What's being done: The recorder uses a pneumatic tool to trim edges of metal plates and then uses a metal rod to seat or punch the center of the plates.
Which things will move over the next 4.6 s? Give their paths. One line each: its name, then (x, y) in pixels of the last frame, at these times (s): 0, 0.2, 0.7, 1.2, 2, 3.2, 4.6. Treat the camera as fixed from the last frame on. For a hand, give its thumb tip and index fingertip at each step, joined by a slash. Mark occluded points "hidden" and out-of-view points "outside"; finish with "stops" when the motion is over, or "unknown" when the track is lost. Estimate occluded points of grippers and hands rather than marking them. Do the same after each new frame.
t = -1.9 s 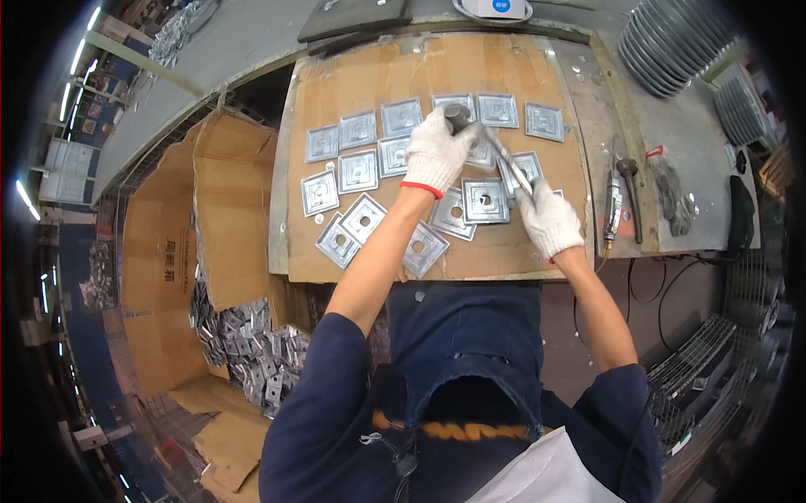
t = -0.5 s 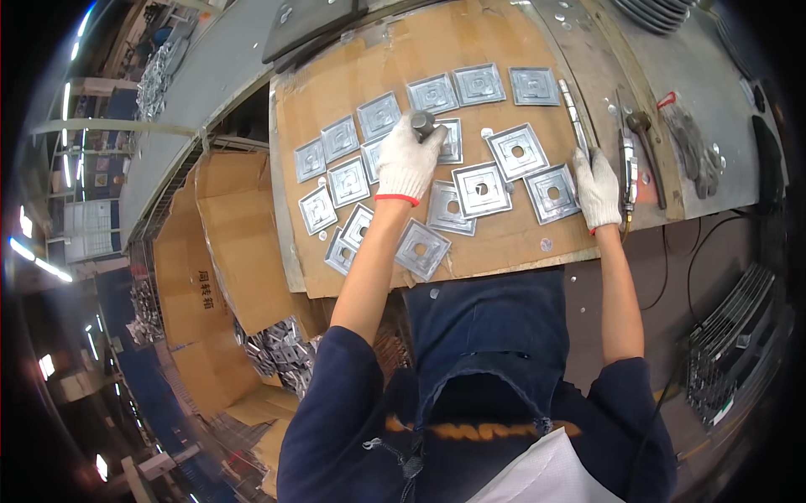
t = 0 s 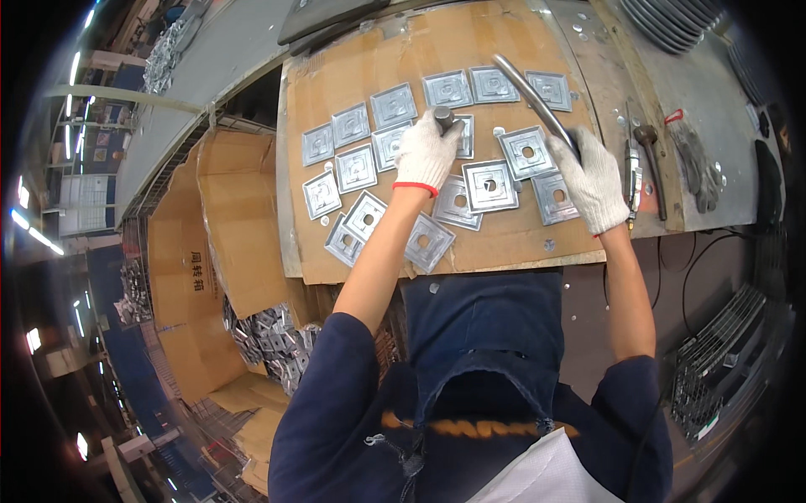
short steel punch: (442, 118) (443, 117) (454, 114) (427, 95) (419, 120) (454, 121) (447, 103)
long steel rod: (538, 106) (484, 46) (505, 82) (499, 105) (498, 151) (462, 115) (503, 141)
left hand: (459, 124)/(441, 123) (460, 125)/(444, 123) (469, 122)/(453, 119) (446, 104)/(435, 101) (444, 121)/(435, 123) (467, 128)/(450, 124) (463, 121)/(451, 103)
right hand: (552, 138)/(561, 141) (495, 100)/(511, 96) (522, 132)/(542, 133) (512, 140)/(533, 148) (515, 168)/(536, 169) (481, 141)/(506, 131) (517, 183)/(538, 183)

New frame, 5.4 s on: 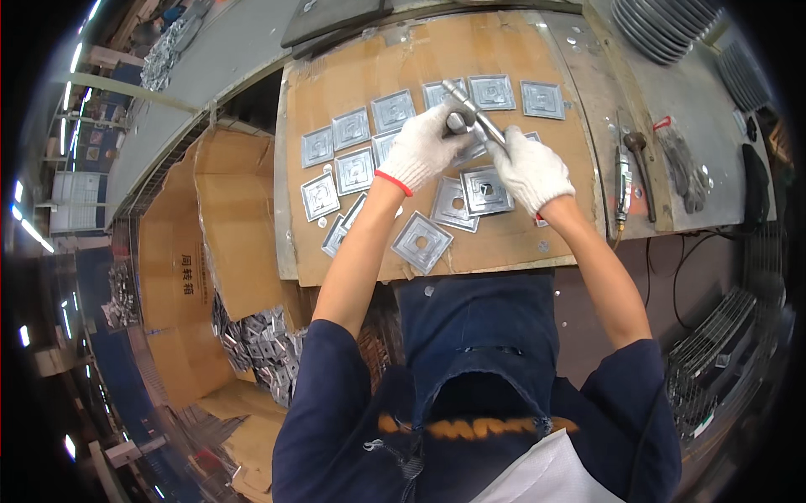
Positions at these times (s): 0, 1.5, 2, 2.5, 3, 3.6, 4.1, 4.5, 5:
short steel punch: (457, 123) (373, 136) (382, 135) (386, 132) (386, 123) (338, 146) (337, 160) (341, 156) (343, 156)
long steel rod: (479, 117) (579, 139) (543, 123) (386, 127) (453, 159) (437, 134) (449, 163) (435, 170) (295, 102)
square metal plate: (471, 146) (454, 139) stops
square metal plate: (384, 148) (384, 148) (384, 148) (384, 148) (400, 147) (399, 171) stops
left hand: (469, 139)/(464, 120) (391, 140)/(377, 133) (402, 142)/(389, 139) (401, 139)/(386, 136) (400, 130)/(387, 125) (359, 145)/(351, 143) (351, 160)/(342, 158) (354, 157)/(341, 158) (358, 158)/(342, 158)
right hand: (491, 146)/(510, 148) (575, 164)/(585, 164) (546, 152)/(556, 154) (407, 148)/(432, 137) (465, 184)/(485, 179) (451, 158)/(474, 163) (463, 182)/(480, 181) (451, 190)/(468, 189) (327, 149)/(354, 132)

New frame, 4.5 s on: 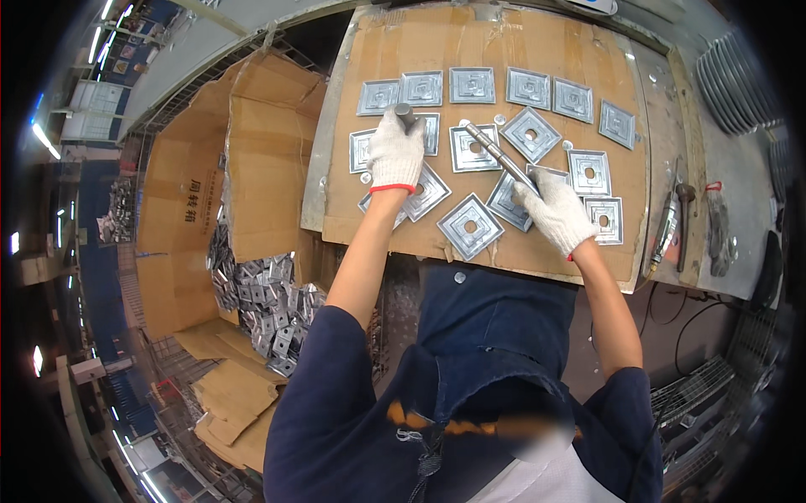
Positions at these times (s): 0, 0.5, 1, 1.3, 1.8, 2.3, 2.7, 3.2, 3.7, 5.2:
short steel punch: (404, 116) (405, 116) (403, 118) (421, 104) (420, 113) (391, 112) (338, 135) (348, 138) (353, 137) (334, 132)
long steel rod: (502, 158) (402, 40) (436, 90) (483, 148) (458, 93) (466, 156) (490, 176) (482, 178) (406, 142) (411, 132)
square metal plate: (428, 135) (428, 135) (428, 135) (438, 127) (443, 127) (431, 134) (424, 132) stops
left hand: (419, 121)/(403, 118) (421, 123)/(402, 118) (418, 124)/(403, 121) (435, 115)/(420, 107) (436, 127)/(432, 112) (416, 118)/(404, 109) (358, 131)/(344, 126) (367, 139)/(356, 137) (371, 139)/(357, 140) (354, 131)/(346, 126)
right hand: (516, 184)/(528, 188) (429, 102)/(454, 94) (461, 131)/(484, 131) (495, 174)/(516, 174) (470, 123)/(491, 127) (483, 192)/(505, 189) (501, 206)/(520, 209) (492, 205)/(512, 210) (425, 169)/(453, 174) (424, 156)/(447, 155)

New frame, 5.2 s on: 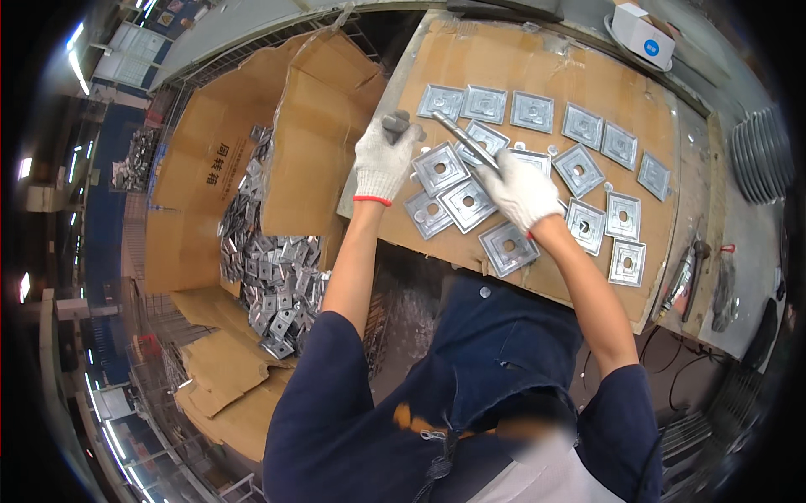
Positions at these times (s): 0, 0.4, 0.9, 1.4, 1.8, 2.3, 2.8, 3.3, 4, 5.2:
short steel punch: (394, 126) (421, 83) (404, 83) (408, 105) (417, 85) (421, 86) (427, 91) (428, 92) (430, 94) (414, 82)
long steel rod: (470, 143) (513, 185) (531, 197) (523, 197) (523, 200) (518, 202) (480, 118) (449, 70) (434, 55) (480, 129)
left hand: (415, 129)/(406, 122) (437, 90)/(424, 87) (420, 78)/(404, 83) (412, 81)/(410, 89) (424, 71)/(411, 73) (440, 89)/(423, 89) (442, 98)/(425, 92) (446, 101)/(432, 95) (448, 100)/(432, 97) (436, 88)/(422, 87)
right hand: (480, 169)/(498, 172) (523, 207)/(539, 217) (539, 219)/(552, 230) (534, 221)/(547, 233) (532, 225)/(545, 236) (529, 225)/(541, 236) (498, 144)/(519, 157) (464, 93)/(490, 106) (452, 82)/(480, 87) (490, 145)/(513, 151)

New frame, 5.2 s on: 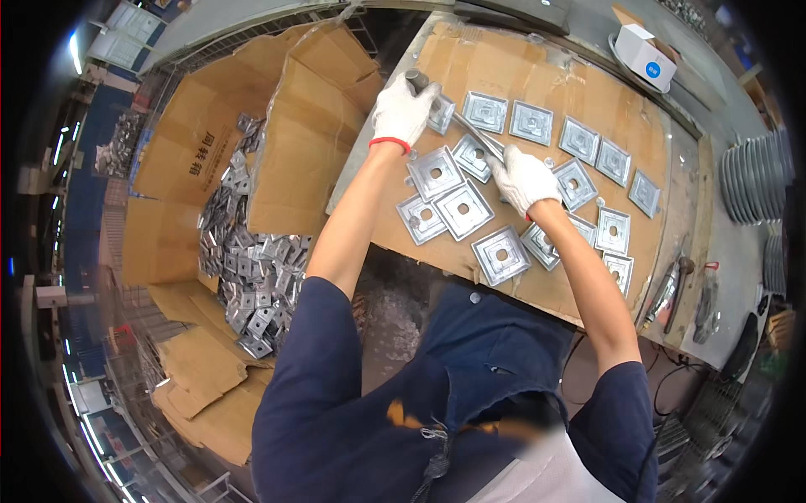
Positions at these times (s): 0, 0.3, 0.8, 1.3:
short steel punch: (416, 83) (399, 80) (467, 85) (474, 86)
long steel rod: (479, 136) (481, 100) (542, 128) (544, 132)
left hand: (437, 91)/(423, 89) (420, 82)/(408, 83) (487, 94)/(472, 89) (489, 97)/(474, 92)
right hand: (488, 153)/(509, 160) (490, 127)/(507, 138) (549, 154)/(559, 168) (550, 154)/(556, 165)

